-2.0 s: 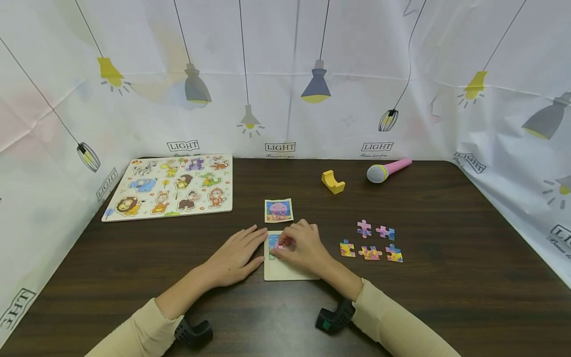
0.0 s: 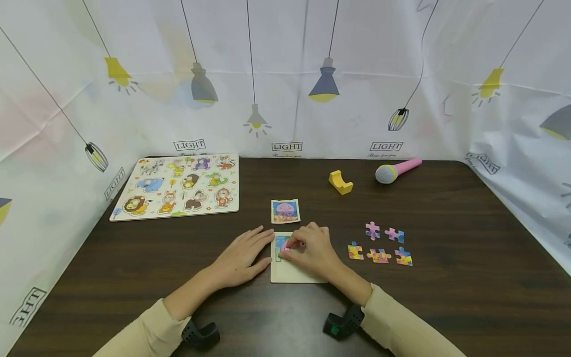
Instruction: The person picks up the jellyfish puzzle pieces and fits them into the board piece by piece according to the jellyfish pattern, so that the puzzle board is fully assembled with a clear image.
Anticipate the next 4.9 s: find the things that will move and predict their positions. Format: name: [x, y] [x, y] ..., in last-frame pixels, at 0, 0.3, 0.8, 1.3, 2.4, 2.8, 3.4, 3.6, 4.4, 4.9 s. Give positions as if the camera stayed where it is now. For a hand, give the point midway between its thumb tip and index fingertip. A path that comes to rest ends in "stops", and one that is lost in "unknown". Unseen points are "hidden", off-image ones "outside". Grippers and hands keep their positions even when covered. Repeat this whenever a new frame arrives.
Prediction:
right hand: [293, 250] [296, 247] [297, 249] [299, 250] [299, 248] [313, 239] [375, 225] [382, 224] [379, 225] [378, 227]

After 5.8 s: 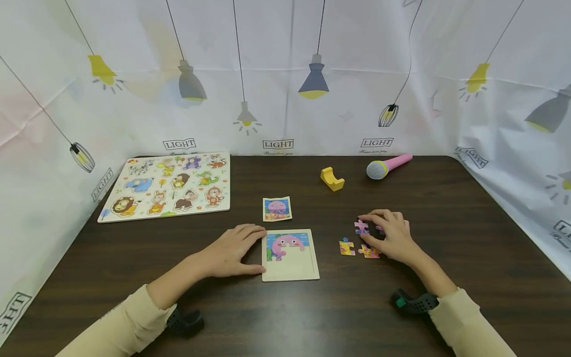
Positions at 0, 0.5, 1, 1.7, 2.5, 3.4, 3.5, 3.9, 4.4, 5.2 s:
pink jellyfish mouth and tentacles puzzle piece: [361, 227] [363, 226] [366, 225] [365, 220] [335, 222] [303, 237] [299, 239] [290, 247] [290, 251] [289, 252]
right hand: [367, 224] [369, 223] [371, 222] [376, 213] [347, 214] [313, 228] [309, 230] [300, 236] [297, 242] [297, 243]

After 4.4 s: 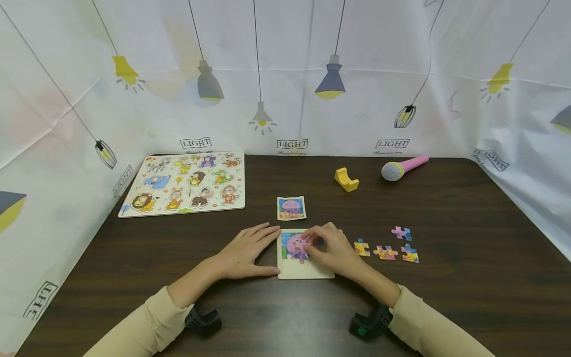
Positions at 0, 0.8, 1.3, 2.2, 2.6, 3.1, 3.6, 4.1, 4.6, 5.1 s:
right hand: [311, 241] [311, 243] [313, 243] [359, 226] [386, 219] [404, 220] [408, 227] [408, 230] [410, 229] [399, 226]

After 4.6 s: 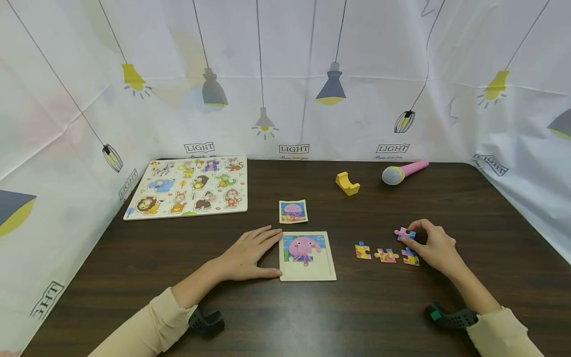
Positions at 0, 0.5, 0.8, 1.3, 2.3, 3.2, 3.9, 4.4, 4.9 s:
pink and blue jellyfish edge puzzle piece: [406, 234] [394, 231] [376, 230] [350, 237] [321, 249] [319, 252] stops
right hand: [411, 231] [400, 229] [383, 229] [359, 234] [331, 244] [326, 248] [325, 248] [335, 245] [352, 245]

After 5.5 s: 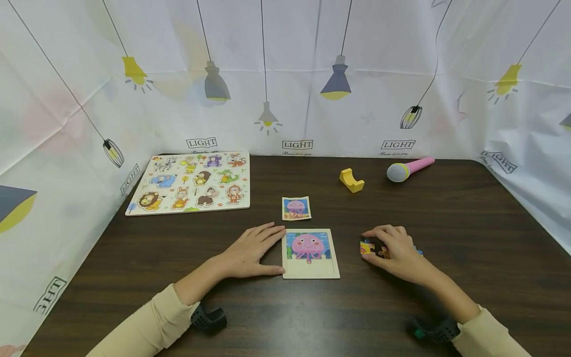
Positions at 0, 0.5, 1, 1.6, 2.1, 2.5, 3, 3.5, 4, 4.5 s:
yellow corner puzzle piece with blue tab: [367, 248] [368, 247] [368, 247] [367, 247] [359, 246] [352, 246] [342, 246] [329, 250] [314, 256] [302, 259]
right hand: [369, 245] [371, 245] [372, 245] [375, 239] [370, 236] [363, 236] [354, 236] [339, 238] [324, 245] [313, 248]

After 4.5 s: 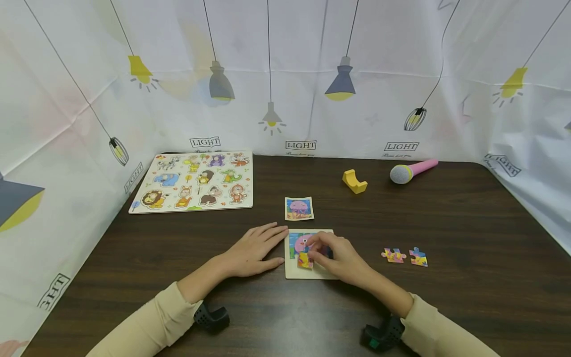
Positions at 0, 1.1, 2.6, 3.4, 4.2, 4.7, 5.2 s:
right hand: [316, 248] [308, 256] [305, 260] [308, 260] [335, 251] [372, 245] [395, 251]

